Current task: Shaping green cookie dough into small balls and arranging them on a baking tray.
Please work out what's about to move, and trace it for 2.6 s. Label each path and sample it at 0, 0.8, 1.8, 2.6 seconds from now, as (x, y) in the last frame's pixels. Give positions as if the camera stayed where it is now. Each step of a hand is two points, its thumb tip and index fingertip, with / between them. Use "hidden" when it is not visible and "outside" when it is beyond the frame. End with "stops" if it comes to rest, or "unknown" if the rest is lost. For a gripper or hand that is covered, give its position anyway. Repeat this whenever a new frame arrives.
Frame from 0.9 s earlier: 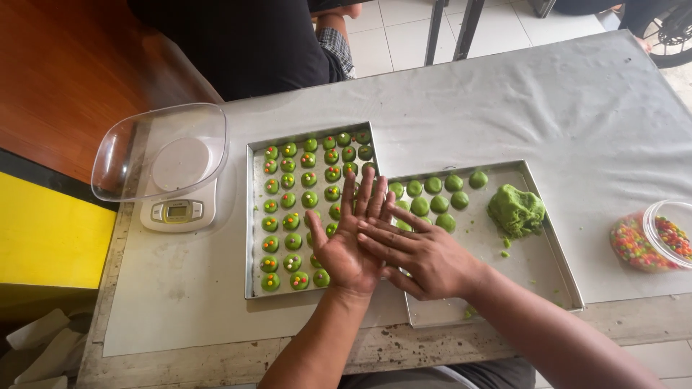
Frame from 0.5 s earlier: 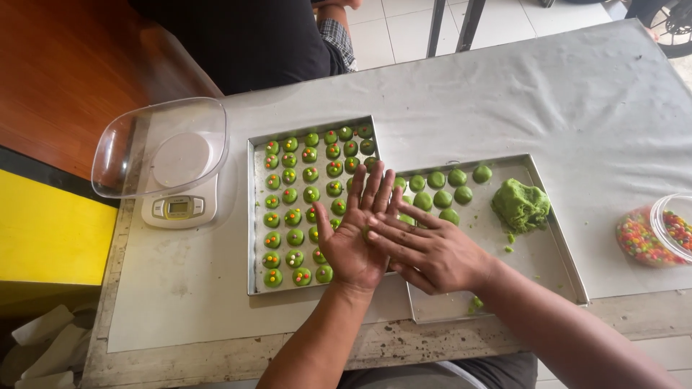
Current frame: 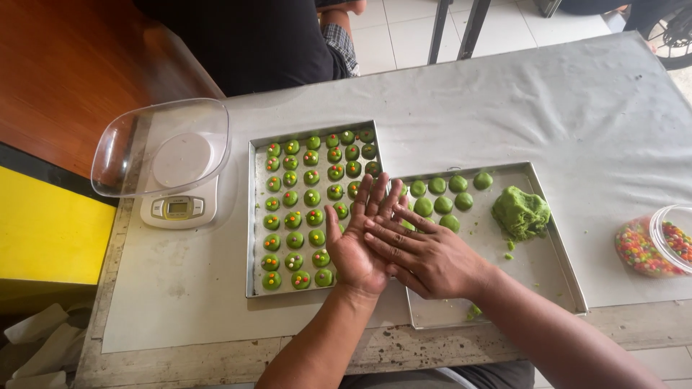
small green dough ball: hidden (383, 242) hidden (417, 221)
left hand: (324, 209)/(368, 176) (330, 205)/(379, 178) (317, 203)/(367, 169) (381, 206)/(407, 185)
right hand: (391, 270)/(364, 239) (387, 252)/(371, 223) (388, 276)/(361, 249) (408, 229)/(412, 208)

